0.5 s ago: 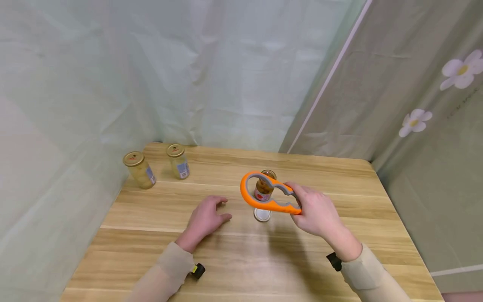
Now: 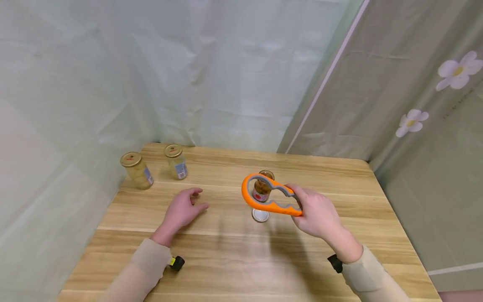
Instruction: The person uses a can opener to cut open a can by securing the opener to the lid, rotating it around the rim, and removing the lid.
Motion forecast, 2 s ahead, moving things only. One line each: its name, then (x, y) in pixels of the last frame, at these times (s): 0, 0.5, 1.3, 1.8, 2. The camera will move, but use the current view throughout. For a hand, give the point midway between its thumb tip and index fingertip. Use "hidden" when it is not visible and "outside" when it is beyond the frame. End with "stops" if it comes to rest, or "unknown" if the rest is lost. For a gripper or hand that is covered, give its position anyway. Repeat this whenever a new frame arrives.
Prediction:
left hand: (196, 198) (177, 184) (172, 174) (168, 168) (167, 164)

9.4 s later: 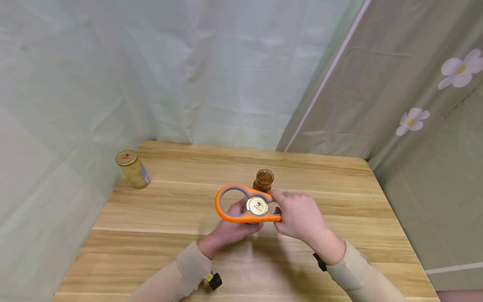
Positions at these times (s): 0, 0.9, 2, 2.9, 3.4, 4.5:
orange and gray jar opener: (250, 206) (251, 207) (249, 214) (250, 217) (248, 217) (254, 205)
small glass jar with blue label: (254, 214) (255, 215) (254, 221) (254, 223) stops
gold metal lid with white underside: (257, 206) (258, 208) (257, 214) (258, 215) (257, 216) (261, 206)
left hand: (259, 212) (260, 215) (258, 223) (257, 224) stops

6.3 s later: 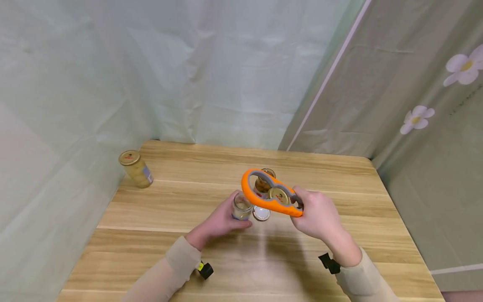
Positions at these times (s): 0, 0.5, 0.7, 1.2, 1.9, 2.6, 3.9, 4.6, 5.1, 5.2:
small glass jar with blue label: (241, 207) (237, 190) (236, 186) (236, 182) (237, 176) stops
left hand: (244, 211) (237, 193) (234, 190) (233, 184) (235, 178) (235, 177) (233, 175) stops

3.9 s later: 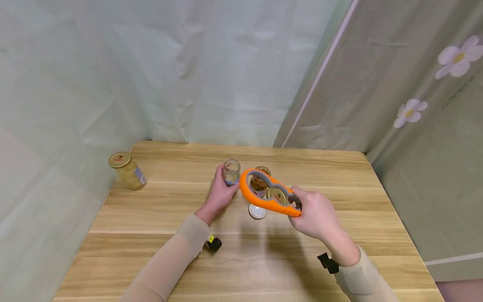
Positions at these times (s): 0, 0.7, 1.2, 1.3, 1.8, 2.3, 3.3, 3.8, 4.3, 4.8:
orange and gray jar opener: (270, 193) (270, 193) (271, 193) (271, 193) (270, 194) (269, 194) (261, 201) (253, 208) (247, 212) (247, 216)
gold metal lid with white underside: (276, 197) (277, 198) (276, 198) (276, 198) (276, 198) (275, 199) (268, 203) (260, 208) (256, 212) (255, 215)
left hand: (228, 174) (228, 174) (226, 173) (225, 173) (215, 176) (196, 175) (233, 194) (244, 203) stops
right hand: (286, 208) (286, 209) (285, 209) (285, 209) (285, 210) (284, 209) (276, 212) (272, 214) (268, 213) (267, 214)

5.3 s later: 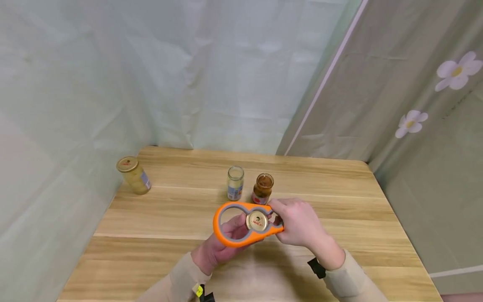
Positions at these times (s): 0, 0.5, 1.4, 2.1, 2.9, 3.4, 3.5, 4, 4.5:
orange and gray jar opener: (249, 223) (248, 223) (252, 220) (255, 215) (256, 212) stops
gold metal lid with white underside: (257, 221) (255, 221) (255, 219) (256, 216) (243, 204) (237, 208) (236, 208) (235, 210) (235, 212)
left hand: (245, 212) (245, 212) (245, 213) (247, 214) (238, 207) (233, 208) (233, 208) (233, 207) (231, 211)

